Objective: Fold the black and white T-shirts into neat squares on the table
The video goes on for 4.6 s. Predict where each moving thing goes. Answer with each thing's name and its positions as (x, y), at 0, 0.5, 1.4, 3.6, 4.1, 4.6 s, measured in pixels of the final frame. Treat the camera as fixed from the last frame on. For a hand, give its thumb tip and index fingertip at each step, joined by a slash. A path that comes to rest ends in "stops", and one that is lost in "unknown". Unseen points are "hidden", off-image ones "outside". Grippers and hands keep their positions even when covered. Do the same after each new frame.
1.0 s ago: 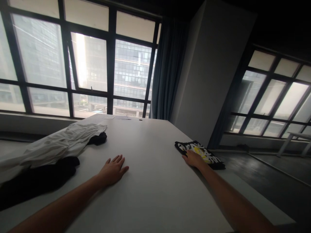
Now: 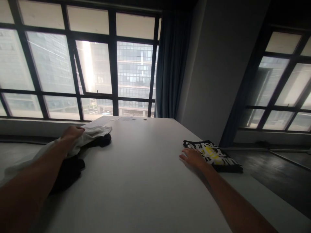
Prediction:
white T-shirt: (95, 150) (145, 164) (135, 153) (147, 175) (147, 179) (146, 181)
right hand: (181, 155)/(181, 153) (168, 161)/(164, 149) (179, 145)/(176, 140) (178, 150)/(176, 151) (164, 163)/(163, 159) (163, 149)/(162, 151)

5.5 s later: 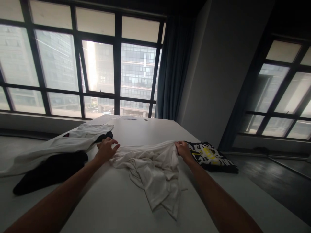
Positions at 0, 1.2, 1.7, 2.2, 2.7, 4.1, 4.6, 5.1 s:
white T-shirt: (150, 170) (135, 159) (139, 137) (142, 151) (143, 160) (141, 148) (143, 150) (145, 150)
left hand: (119, 145)/(118, 146) (113, 133)/(113, 133) unknown
right hand: (175, 142)/(175, 143) (166, 136)/(165, 139) (169, 107)/(169, 106) (169, 152)/(167, 145) (191, 184)/(178, 164) (161, 132)/(162, 128) (165, 146)/(168, 143) (165, 152)/(165, 150)

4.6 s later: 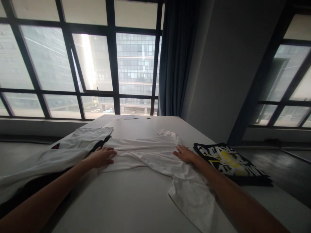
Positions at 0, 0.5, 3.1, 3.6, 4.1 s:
white T-shirt: (148, 159) (150, 159) (145, 174) (146, 171) (144, 173)
right hand: (173, 152)/(176, 147) (176, 162)/(175, 157) (203, 178)/(198, 165) (193, 153)/(192, 153) (180, 172)/(178, 161)

